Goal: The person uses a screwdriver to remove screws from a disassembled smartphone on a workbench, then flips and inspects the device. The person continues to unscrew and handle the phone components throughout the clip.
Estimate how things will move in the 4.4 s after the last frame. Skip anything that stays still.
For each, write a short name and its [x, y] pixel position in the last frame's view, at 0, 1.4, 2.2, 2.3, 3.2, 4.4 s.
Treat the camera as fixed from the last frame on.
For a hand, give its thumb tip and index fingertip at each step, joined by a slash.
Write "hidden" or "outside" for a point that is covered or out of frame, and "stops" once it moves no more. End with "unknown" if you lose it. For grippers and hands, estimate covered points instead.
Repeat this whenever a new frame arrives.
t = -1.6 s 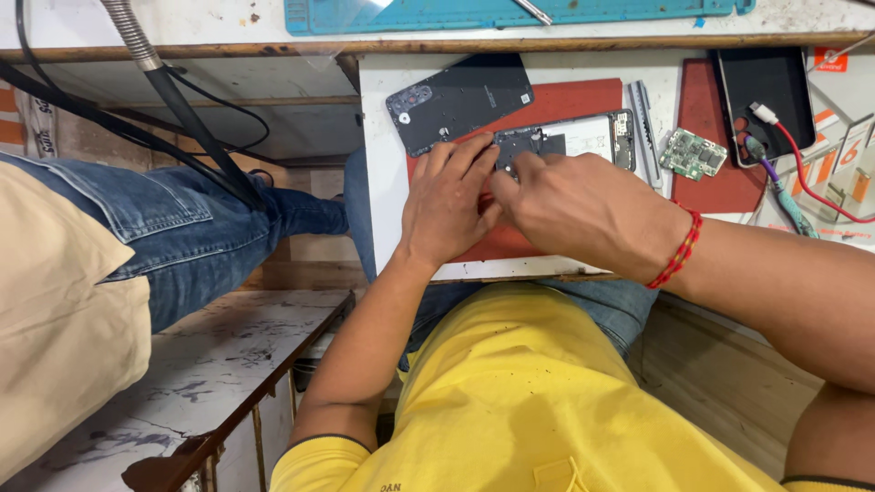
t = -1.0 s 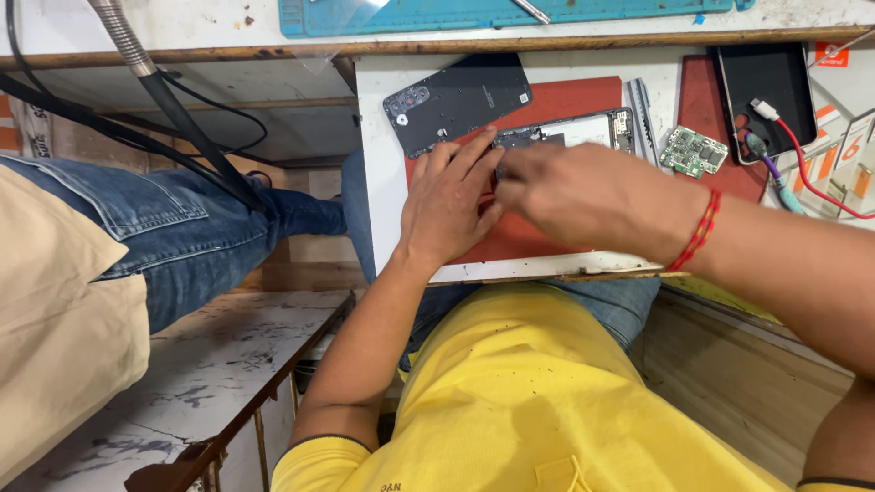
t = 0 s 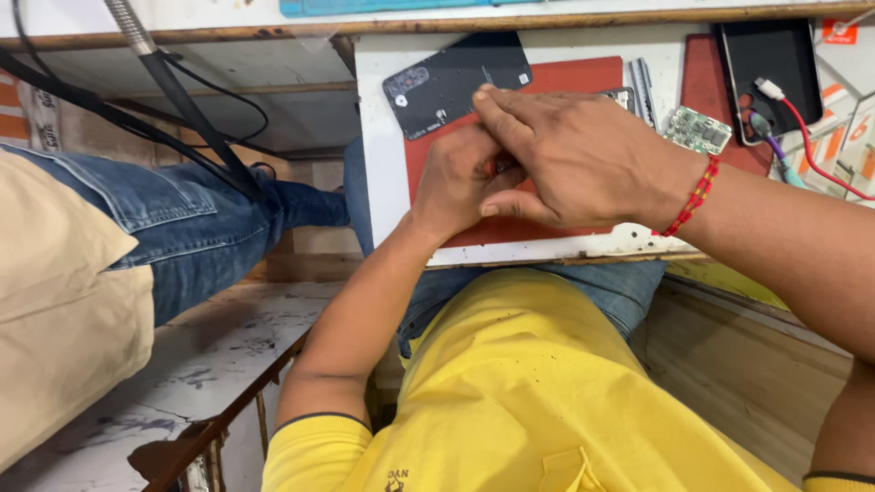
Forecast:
opened smartphone with exposed battery: [581, 107] [569, 115] [568, 121] stops
left hand: [515, 166]/[516, 145] [504, 183]/[498, 151] [498, 162]/[498, 161] [496, 161]/[495, 164] [489, 157]/[495, 161] [493, 155]/[488, 149]
right hand: [488, 212]/[488, 92] [535, 173]/[520, 153] [607, 147]/[619, 127] [611, 147]/[624, 127] [617, 154]/[634, 138] [604, 161]/[620, 144]

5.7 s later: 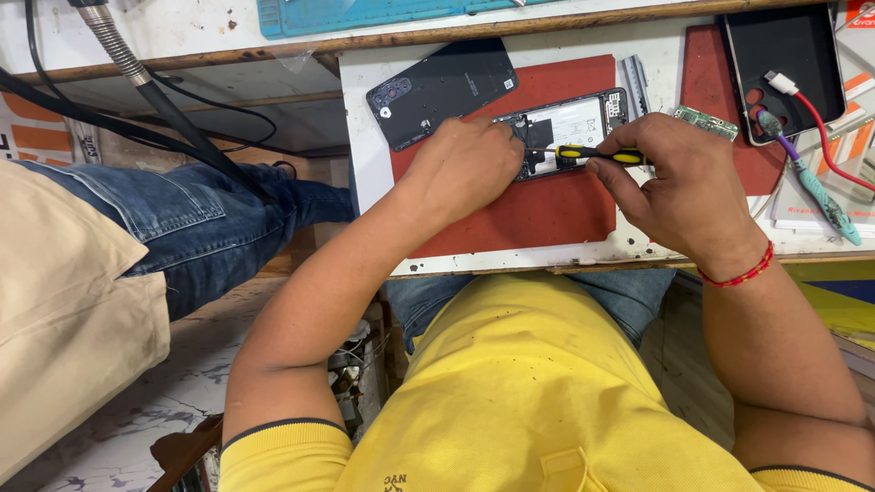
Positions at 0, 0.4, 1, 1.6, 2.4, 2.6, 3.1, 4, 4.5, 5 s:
yellow and black screwdriver: [589, 153] [590, 155] [587, 161] [584, 161] [585, 160] [583, 162] [581, 166] [579, 171] [596, 123] [614, 74]
left hand: [498, 154]/[496, 159] [499, 155]/[495, 158] [445, 127]/[437, 116] [486, 153]/[485, 158] [499, 151]/[496, 155] [496, 162]/[496, 157] [486, 174]/[485, 160] [437, 128]/[427, 116] [503, 196]/[508, 108] [497, 159]/[521, 113]
right hand: [592, 167]/[609, 154] [593, 169]/[610, 154] [589, 175]/[605, 159] [585, 175]/[602, 161] [588, 173]/[604, 158] [586, 177]/[602, 161] [583, 181]/[598, 166] [588, 184]/[594, 170] [572, 178]/[559, 168] [604, 155]/[613, 101]

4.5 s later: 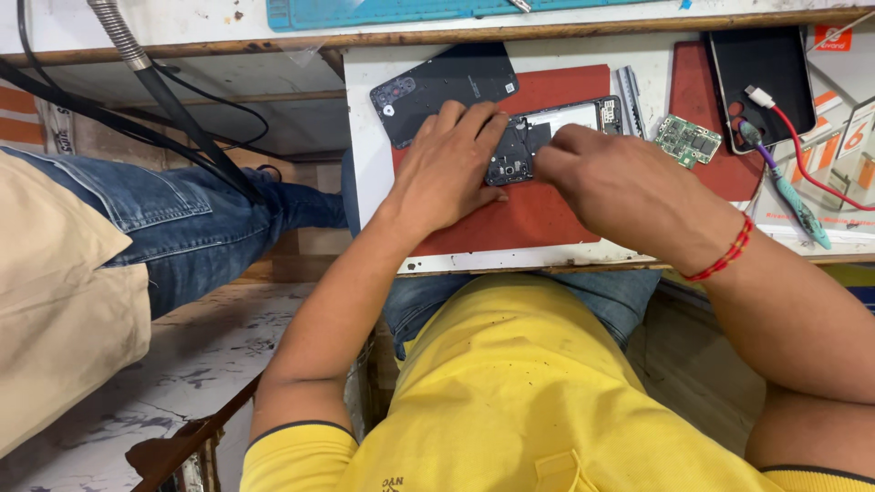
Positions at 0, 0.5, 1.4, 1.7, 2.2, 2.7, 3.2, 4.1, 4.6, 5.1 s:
opened smartphone with exposed battery: [550, 138] [560, 149] [591, 147] [658, 97] [626, 118] [560, 168] [550, 162] stops
yellow and black screwdriver: [591, 131] [608, 85] [609, 147] [727, 83] [682, 111] [598, 132] [594, 112] [608, 140] stops
left hand: [498, 198]/[507, 113] [493, 163]/[521, 117] [477, 175]/[451, 116] [504, 167]/[496, 158] [502, 140]/[495, 147] [444, 123]/[434, 126] [469, 165]/[468, 158] [474, 156]/[470, 153] [471, 149]/[463, 146] [476, 158]/[471, 160]
right hand: [568, 181]/[555, 172] [596, 162]/[607, 110] [616, 162]/[610, 162] [670, 134]/[709, 122] [644, 158]/[675, 143] [581, 186]/[594, 156] [579, 159]/[589, 134] [599, 179]/[610, 166] [600, 183]/[611, 171] [614, 180]/[613, 171]

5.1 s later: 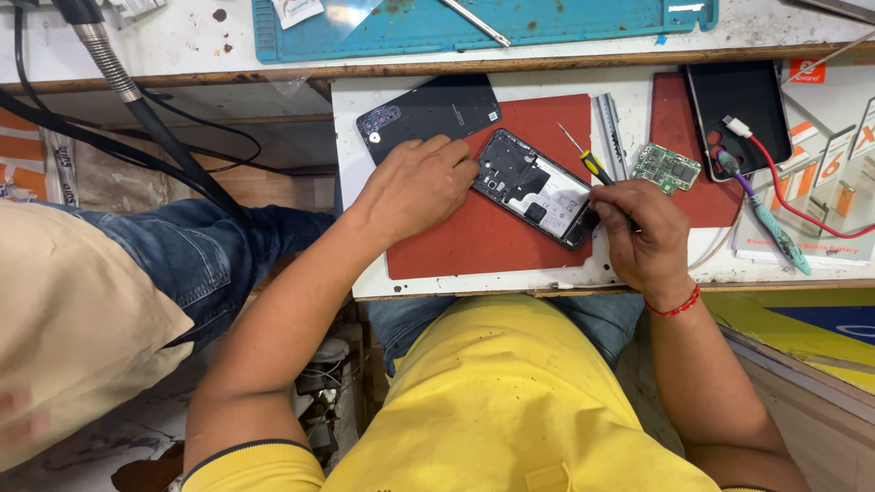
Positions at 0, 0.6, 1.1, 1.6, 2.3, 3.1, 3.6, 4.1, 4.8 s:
opened smartphone with exposed battery: [536, 189] [537, 191] [541, 191] [536, 193] [525, 199] [497, 200] stops
yellow and black screwdriver: [595, 167] [594, 175] [592, 178] [601, 177] [656, 190] [601, 196] [604, 199] [583, 176] [592, 178]
left hand: [463, 180]/[458, 183] [466, 175]/[454, 178] [459, 186]/[456, 173] [417, 142]/[412, 134] [528, 244]/[532, 172] [516, 241]/[498, 175] stops
right hand: [600, 200]/[598, 193] [596, 209]/[598, 201] [589, 214]/[595, 204] [600, 206]/[603, 197] [667, 206]/[671, 192] [598, 198]/[607, 193] [600, 203]/[610, 199] [576, 180]/[591, 179] [591, 186]/[600, 179]

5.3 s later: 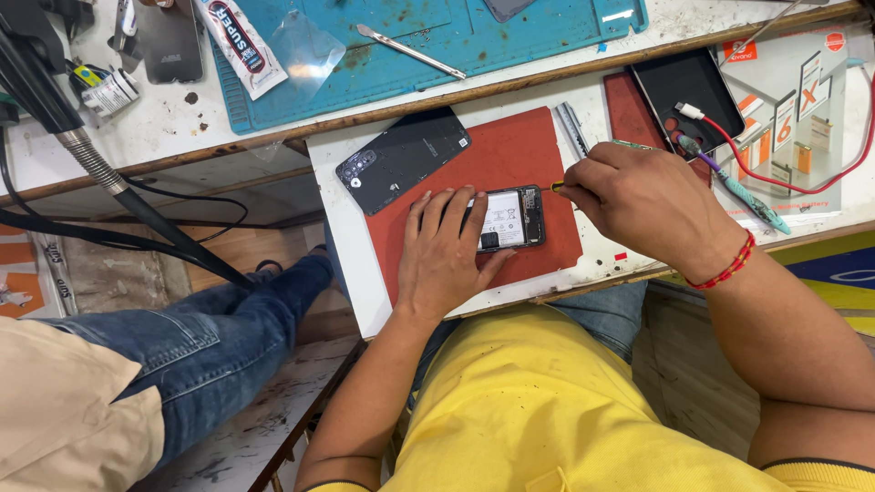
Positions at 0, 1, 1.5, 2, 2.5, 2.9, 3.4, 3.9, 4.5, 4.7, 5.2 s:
opened smartphone with exposed battery: [484, 221] [480, 224] [471, 217] stops
yellow and black screwdriver: [567, 186] hidden hidden [533, 176] [589, 165] [598, 185] [571, 189] [563, 185] [526, 173] [520, 169] [537, 163]
left hand: [511, 254]/[480, 199] [522, 257]/[504, 193] [514, 246]/[492, 189] [514, 202]/[514, 187] [517, 195]/[511, 183] [505, 186]/[499, 177] [409, 155]/[399, 152] [526, 255]/[500, 191] [530, 246]/[491, 191] [527, 243]/[498, 195] [515, 215]/[503, 186]
right hand: [568, 195]/[577, 185] [563, 192]/[542, 181] [547, 180]/[533, 173] [550, 174]/[531, 167] [591, 178]/[602, 151] [600, 193]/[617, 178] [575, 201]/[586, 188] [551, 197]/[570, 171] [528, 176]/[543, 150] [519, 180]/[519, 162] [529, 176]/[520, 171]

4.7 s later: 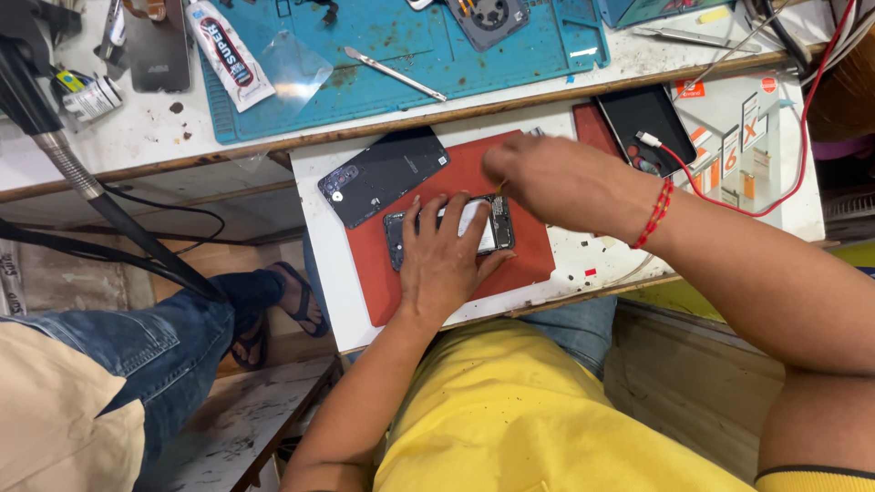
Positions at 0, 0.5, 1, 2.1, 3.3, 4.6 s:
yellow and black screwdriver: [503, 184] [519, 179] [535, 173] [565, 211] [542, 194] hidden
left hand: [508, 256]/[481, 209] [497, 229]/[486, 201] [477, 202]/[476, 197] [484, 192]/[480, 189] [503, 244]/[480, 203] [487, 207]/[485, 193]
right hand: [502, 194]/[502, 178] [511, 191]/[503, 185] [538, 178]/[545, 160] [566, 219]/[578, 209] [547, 200]/[557, 195] [521, 185]/[514, 171]

